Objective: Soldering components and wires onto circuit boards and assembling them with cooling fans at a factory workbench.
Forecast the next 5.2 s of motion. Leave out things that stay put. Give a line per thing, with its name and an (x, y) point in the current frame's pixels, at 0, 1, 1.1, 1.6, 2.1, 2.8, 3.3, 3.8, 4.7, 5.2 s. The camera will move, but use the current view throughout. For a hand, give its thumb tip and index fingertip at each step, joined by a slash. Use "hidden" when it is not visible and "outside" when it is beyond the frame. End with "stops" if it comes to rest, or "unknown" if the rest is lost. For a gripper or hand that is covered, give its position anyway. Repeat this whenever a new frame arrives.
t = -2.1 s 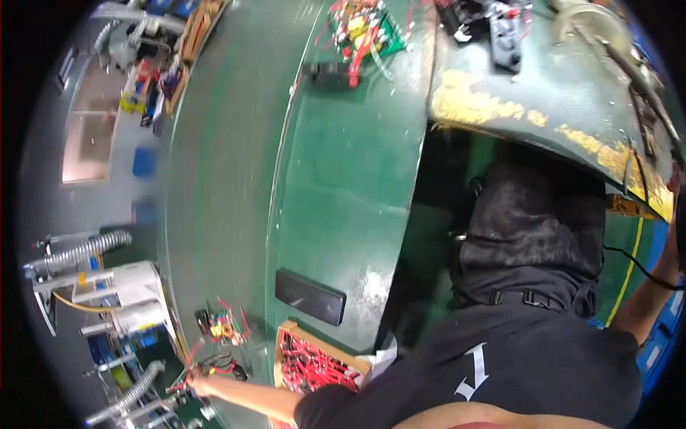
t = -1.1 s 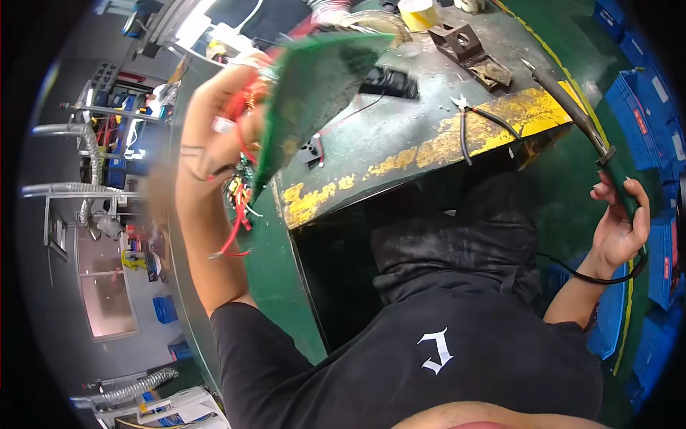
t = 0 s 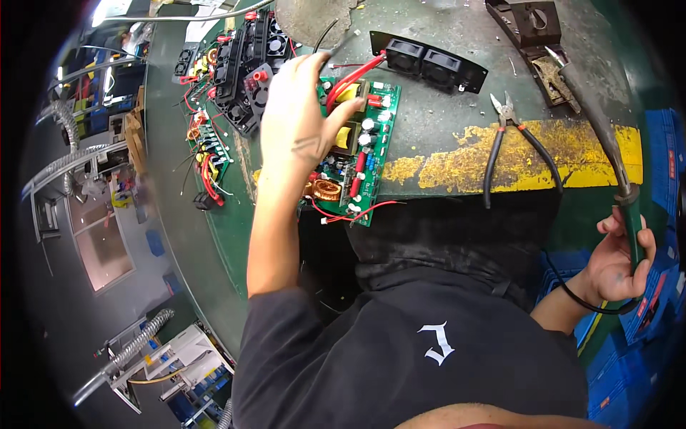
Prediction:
black dual-fan panel: (427, 64) (372, 39) (369, 40) (362, 44) (352, 42) (356, 39) (387, 33) (403, 45) (408, 50) (406, 63)
green-handled soldering iron: (617, 172) (619, 195) (620, 197) (633, 199) (632, 221) (594, 214) (594, 199) (586, 134) (597, 160) (625, 179)
left hand: (353, 98)/(324, 61) (326, 57)/(311, 62) (323, 58)/(310, 66) (321, 69)/(314, 76) (314, 62)/(311, 65) (312, 55)/(321, 64) (342, 52)/(337, 56) (352, 88)/(326, 63) (371, 96)/(336, 32) (341, 84)/(345, 86)
right hand: (645, 271)/(643, 231) (640, 296)/(640, 263) (640, 296)/(640, 265) (645, 305)/(649, 272) (633, 331)/(640, 296) (611, 323)/(612, 281) (614, 316)/(614, 270) (632, 277)/(625, 220) (629, 292)/(628, 235) (638, 300)/(641, 253)

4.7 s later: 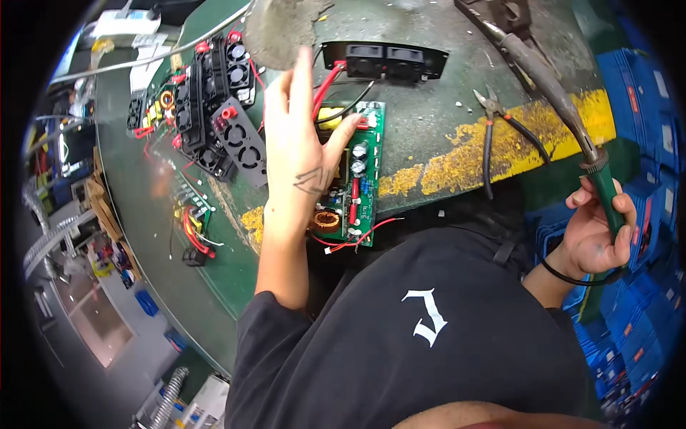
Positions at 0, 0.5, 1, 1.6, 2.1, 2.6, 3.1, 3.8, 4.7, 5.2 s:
black dual-fan panel: (385, 61) (384, 75) (379, 74) (396, 68) stops
green-handled soldering iron: (579, 134) (605, 144) (583, 93) (582, 88) (582, 89) (587, 99) (608, 137) (546, 147) (521, 133) (522, 135)
length of silver solder wire: hidden hidden (196, 260) (192, 236) (139, 249) (151, 274) (311, 149) (296, 152) stops
left hand: (351, 116)/(306, 54) (319, 109)/(322, 110) (302, 96)/(326, 82) (147, 208)/(144, 190) (135, 241)/(131, 232) (150, 258)/(146, 248) (422, 174)/(417, 151) (388, 146)/(410, 114) stops
right hand: (628, 238)/(618, 194) (635, 238)/(630, 200) (637, 187)/(626, 151) (640, 179)/(631, 146) (640, 180)/(630, 152) (642, 193)/(635, 160) (645, 227)/(640, 195) (618, 209)/(595, 188) (598, 183)/(570, 167) (598, 185)/(569, 169)

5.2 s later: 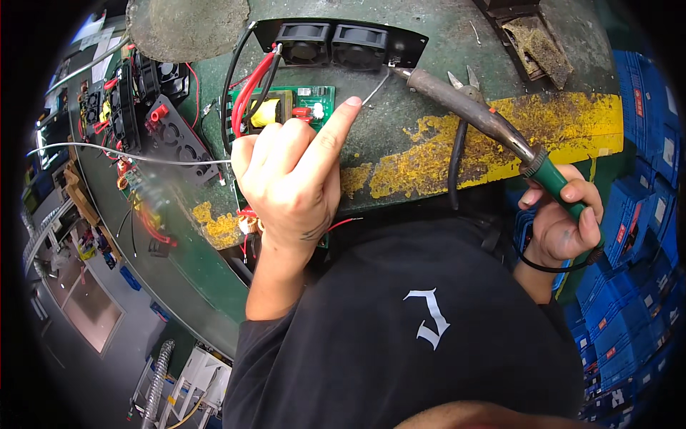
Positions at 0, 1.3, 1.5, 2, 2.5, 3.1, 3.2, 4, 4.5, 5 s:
black dual-fan panel: (338, 45) (338, 45) (338, 45) (338, 45) (338, 45) (338, 45) (338, 45) (364, 56) (375, 52) (372, 49)
green-handled soldering iron: (509, 139) (534, 151) (591, 146) (603, 83) (546, 42) (549, 34) stops
black-handled cutting pliers: (474, 108) (474, 108) (474, 108) (474, 108) (474, 108) (474, 108) (474, 108) (459, 118) (437, 111) (438, 108)
length of silver solder wire: (218, 162) (216, 162) (210, 174) (203, 199) (182, 201) (147, 145) stops
left hand: (328, 140)/(354, 101) (340, 134)/(344, 114) (341, 151)/(342, 132) (328, 174)/(324, 163) (313, 194)/(308, 181) (280, 102)/(292, 51) (337, 57)/outside (337, 65)/(350, 31) (331, 65)/(352, 34) (338, 56)/(368, 19)
right hand: (594, 217)/(563, 189) (610, 229)/(587, 204) (632, 243)/(622, 216) (649, 176)/(630, 125) (547, 87)/(549, 50) (475, 188)/(523, 130) (450, 180)/(507, 116) (485, 195)/(447, 138) (479, 174)/(428, 133) (484, 166)/(432, 129)

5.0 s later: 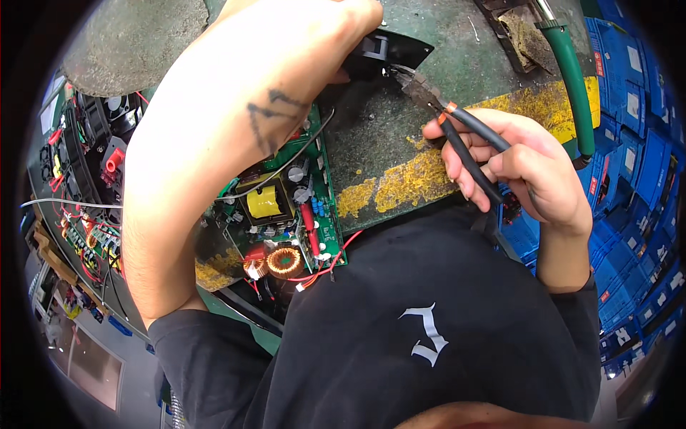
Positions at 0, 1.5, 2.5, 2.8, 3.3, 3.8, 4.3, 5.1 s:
black dual-fan panel: (377, 54) (381, 51) (331, 48) stops
green-handled soldering iron: (556, 38) (556, 38) (582, 50) (604, 73) (547, 129) (515, 121) (515, 119) (577, 90)
black-handled cutting pliers: (447, 115) (443, 144) (432, 137) stops
length of silver solder wire: (113, 206) (113, 206) (176, 248) (190, 249) (190, 235) (196, 233) (197, 232) (174, 243)
left hand: (333, 62)/(370, 17) (347, 70)/(366, 24) (266, 198)/(261, 188) (321, 177)/(325, 158) (321, 179)/(333, 138) (315, 181)/(326, 140) (316, 172)/(327, 135) (189, 290)/(177, 284)
right hand: (498, 172)/(433, 133) (466, 186)/(467, 121) (600, 91)/(588, 44) (642, 136)/(629, 98) (614, 194)/(596, 158) (593, 164)/(567, 134) (590, 163)/(566, 132) (617, 145)/(604, 113)

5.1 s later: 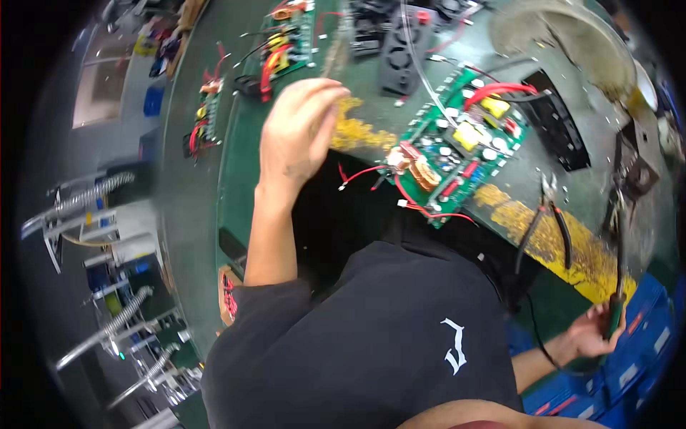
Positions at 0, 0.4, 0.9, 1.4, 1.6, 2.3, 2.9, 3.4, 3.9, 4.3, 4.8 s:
green-handled soldering iron: (620, 273) (634, 293) (613, 304) (616, 287) (618, 290) (612, 296) (601, 294) (602, 297) (600, 298) (585, 293) (600, 299)
green circuit board with black socket: (207, 113) (202, 122) (202, 130) (200, 147) (200, 151) (283, 167) stops
left hand: (325, 110)/(332, 94) (204, 126)/(195, 122) (214, 122)/(202, 125) (202, 137)/(197, 135) (196, 145)/(196, 145) (352, 115)/(367, 101) (633, 203)/(639, 202) (630, 206)/(628, 198) (630, 204)/(627, 194) stops
right hand: (618, 333)/(624, 305) (622, 347)/(631, 320) (600, 355)/(610, 333) (607, 339)/(616, 314) (606, 340)/(614, 313) (599, 347)/(605, 322) (587, 345)/(592, 322) (584, 345)/(590, 322) (563, 337)/(578, 326) (540, 337)/(554, 326) (558, 335)/(581, 332)

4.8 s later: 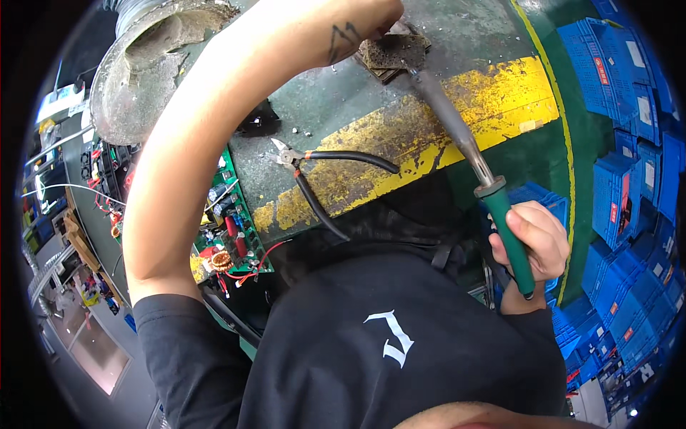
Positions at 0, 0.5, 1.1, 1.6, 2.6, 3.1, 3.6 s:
green-handled soldering iron: (477, 164) (464, 170) (512, 179) (598, 149) (539, 119) (477, 147) (308, 156)
length of silver solder wire: (116, 199) (116, 199) (116, 199) (116, 199) (122, 237) (154, 268) (164, 265)
left hand: (383, 21)/(365, 19) (378, 19)/(363, 16) (360, 9)/(350, 8) (175, 206)/(165, 198) (169, 242)/(161, 236) (197, 161)/(187, 156) (208, 180)/(200, 173)
right hand: (485, 238)/(510, 212) (481, 246)/(474, 236) (508, 284)/(523, 263) (627, 266)/(615, 187) (606, 210)/(586, 159) (560, 260)/(535, 195) (323, 214)/(313, 200)

